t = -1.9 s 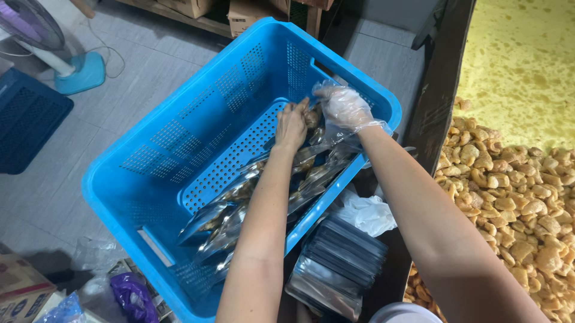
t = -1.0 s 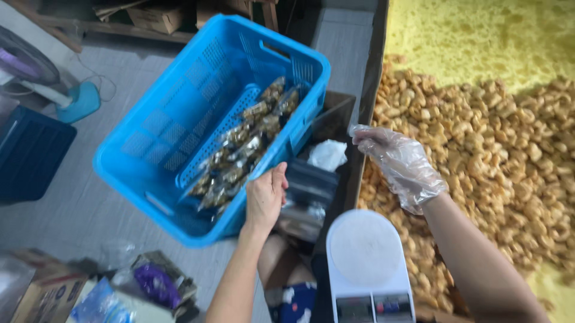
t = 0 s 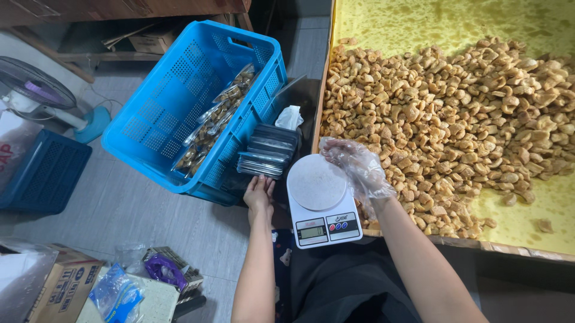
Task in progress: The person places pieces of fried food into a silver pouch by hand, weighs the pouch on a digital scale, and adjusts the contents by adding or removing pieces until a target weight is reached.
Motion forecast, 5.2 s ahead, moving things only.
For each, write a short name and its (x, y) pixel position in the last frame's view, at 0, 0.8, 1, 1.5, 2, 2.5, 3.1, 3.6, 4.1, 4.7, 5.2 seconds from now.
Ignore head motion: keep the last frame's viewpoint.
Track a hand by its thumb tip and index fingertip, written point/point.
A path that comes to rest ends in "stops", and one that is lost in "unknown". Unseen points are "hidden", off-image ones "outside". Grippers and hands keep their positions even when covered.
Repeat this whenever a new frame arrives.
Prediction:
silver pouch with clear front: (260, 168) (252, 163) (315, 125) (405, 128) (400, 133) (405, 132) (415, 126) (415, 159) (410, 168) (406, 164) (411, 161)
left hand: (261, 175)/(259, 173) (260, 172)/(262, 168) (347, 151)/(343, 152) (404, 158)/(398, 157) (399, 164)/(410, 155) (399, 161)/(416, 137) (405, 168)/(388, 127) (359, 142)/(360, 137) (368, 144)/(368, 144) (358, 142)/(351, 128) (367, 144)/(367, 148)
right hand: (331, 155)/(328, 145) (371, 144)/(365, 136) (386, 149)/(379, 140) (419, 161)/(409, 158) (410, 162)/(406, 161) (427, 147)/(422, 155) (423, 163)/(437, 128) (498, 181)/(473, 164) (450, 190)/(443, 183) (443, 192)/(438, 182) (460, 187)/(455, 179)

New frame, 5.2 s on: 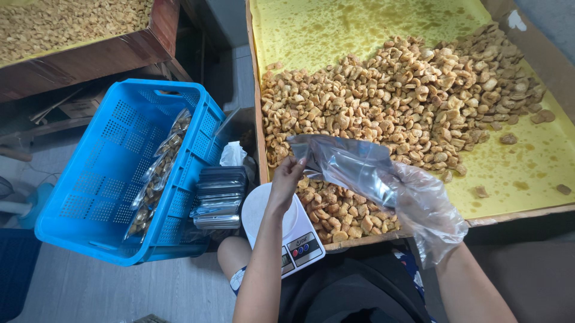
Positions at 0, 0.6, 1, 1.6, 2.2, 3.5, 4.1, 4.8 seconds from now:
silver pouch with clear front: (343, 167) (361, 163) (349, 163) (332, 159) (304, 151) (344, 147) (320, 155) (322, 154)
left hand: (304, 161)/(306, 164) (302, 160)/(309, 163) (320, 167)/(325, 163) (315, 168)/(331, 140) (288, 167)/(300, 131) (341, 151)/(333, 126) (314, 160)/(307, 134) (316, 162)/(307, 136)
right hand: (384, 181)/(380, 174) (407, 163)/(404, 155) (355, 149)/(342, 145) (351, 211)/(355, 173) (357, 207)/(352, 180) (334, 121)/(334, 103) (444, 151)/(447, 142) (391, 171)/(390, 163)

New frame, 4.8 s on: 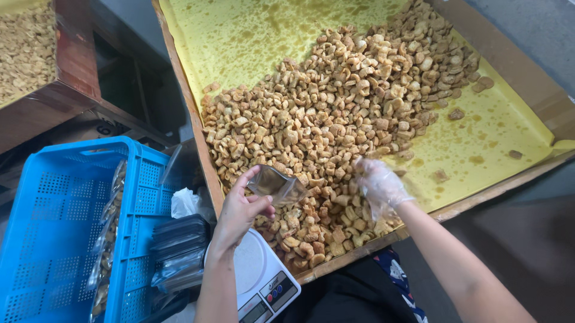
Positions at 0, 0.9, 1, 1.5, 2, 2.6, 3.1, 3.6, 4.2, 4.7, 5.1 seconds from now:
silver pouch with clear front: (277, 186) (289, 162) (292, 165) (283, 179) (278, 181) (285, 180) (291, 175) (276, 183) (269, 185) (287, 182) (277, 187)
handful of fried food pieces: (359, 178) (280, 151) (283, 158) hidden hidden hidden hidden hidden hidden hidden hidden
handful of fried food pieces: hidden hidden hidden hidden (357, 190) (317, 142) (272, 167) hidden hidden hidden hidden
handful of fried food pieces: hidden hidden hidden hidden hidden hidden hidden hidden (327, 184) (273, 175) hidden
left hand: (270, 198)/(258, 168) (296, 180)/(279, 146) (292, 181)/(280, 152) (276, 184)/(267, 154) (271, 188)/(260, 158) (281, 190)/(271, 156) (278, 179)/(271, 148) (263, 184)/(262, 157) (256, 191)/(252, 160) (280, 183)/(277, 157) (261, 188)/(262, 160)
right hand: (358, 178)/(356, 169) (289, 128)/(279, 118) (282, 134)/(282, 122) (369, 154)/(374, 144) (352, 187)/(364, 186) (317, 111)/(302, 114) (257, 154)/(254, 149) (325, 162)/(319, 152) (323, 187)/(317, 180) (259, 176)/(250, 157) (303, 168)/(294, 152)

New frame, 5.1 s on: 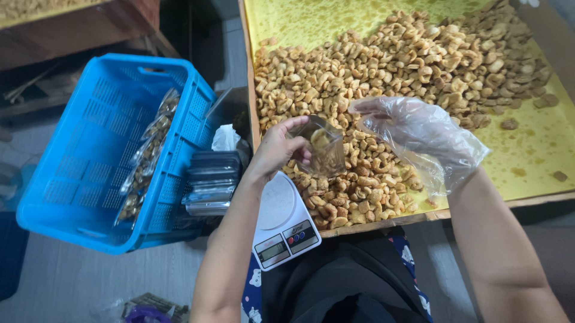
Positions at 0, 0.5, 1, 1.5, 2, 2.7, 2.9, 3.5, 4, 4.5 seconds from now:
silver pouch with clear front: (320, 146) (264, 166) (254, 191) (252, 190) (252, 190) (252, 190) (252, 190) (252, 190) (252, 190) (257, 187)
handful of fried food pieces: hidden hidden hidden hidden hidden hidden (340, 187) (340, 188) (230, 180) hidden
left hand: (305, 143)/(311, 118) (242, 178)/(240, 145) (234, 194)/(232, 172) (222, 211)/(221, 186) (220, 217)/(217, 191) (221, 219)/(220, 195) (220, 218)/(217, 195) (216, 210)/(214, 188) (206, 215)/(203, 190) (249, 206)/(237, 178)
right hand: (362, 127)/(353, 111) (359, 158)/(350, 146) (341, 184)/(338, 178) (336, 187)/(331, 181) (340, 184)/(335, 179) (336, 194)/(335, 185) (349, 197)/(339, 186) (336, 200)/(329, 192) (237, 187)/(209, 166) (268, 163)/(259, 138)

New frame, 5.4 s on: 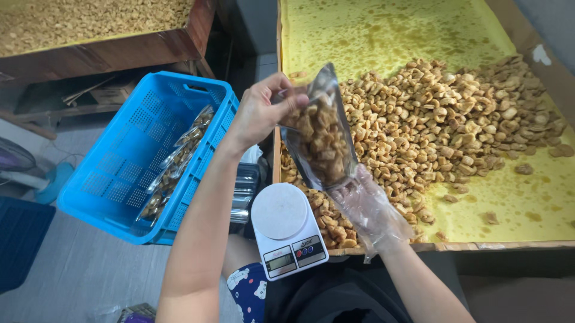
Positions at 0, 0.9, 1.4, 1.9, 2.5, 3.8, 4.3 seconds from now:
silver pouch with clear front: (318, 133) (322, 152) (294, 176) (288, 196) (278, 199) (304, 154) (328, 146)
few fried food pieces: hidden hidden hidden (339, 208) (310, 172) hidden hidden
left hand: (306, 100)/(292, 103) (296, 139)/(303, 124) (276, 181)/(273, 177) (279, 203)/(274, 191) (258, 215)/(254, 178) (283, 130)/(268, 137) (303, 100)/(308, 98)
right hand: (359, 169)/(343, 163) (354, 178)/(342, 174) (368, 182)/(363, 176) (343, 210)/(332, 198) (306, 189)/(295, 169) (350, 189)/(336, 189) (367, 179)/(353, 171)

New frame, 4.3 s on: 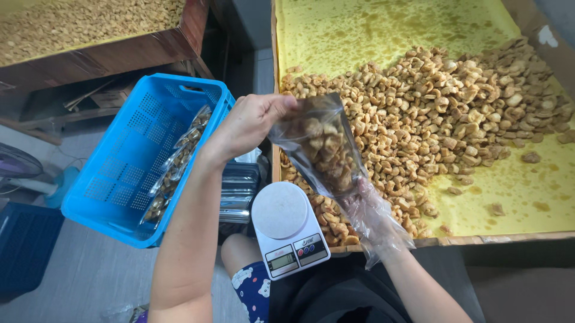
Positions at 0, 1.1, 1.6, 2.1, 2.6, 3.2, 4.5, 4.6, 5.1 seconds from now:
silver pouch with clear front: (322, 146) (305, 156) (301, 176) (315, 273) (312, 273) (317, 272) (121, 160) (129, 168) (163, 203)
left hand: (292, 103)/(297, 100) (305, 124)/(294, 118) (293, 149)/(281, 147) (303, 235)/(293, 235) (293, 240)/(297, 222) (283, 245)/(277, 242) (106, 166)/(110, 148) (115, 173)/(118, 156) (159, 207)/(163, 191)
right hand: (363, 179)/(349, 170) (344, 182)/(334, 172) (333, 208)/(320, 219) (308, 231)/(305, 221) (316, 228)/(327, 231) (320, 224)/(331, 226) (124, 146)/(111, 142) (128, 156)/(120, 152) (158, 188)/(152, 189)

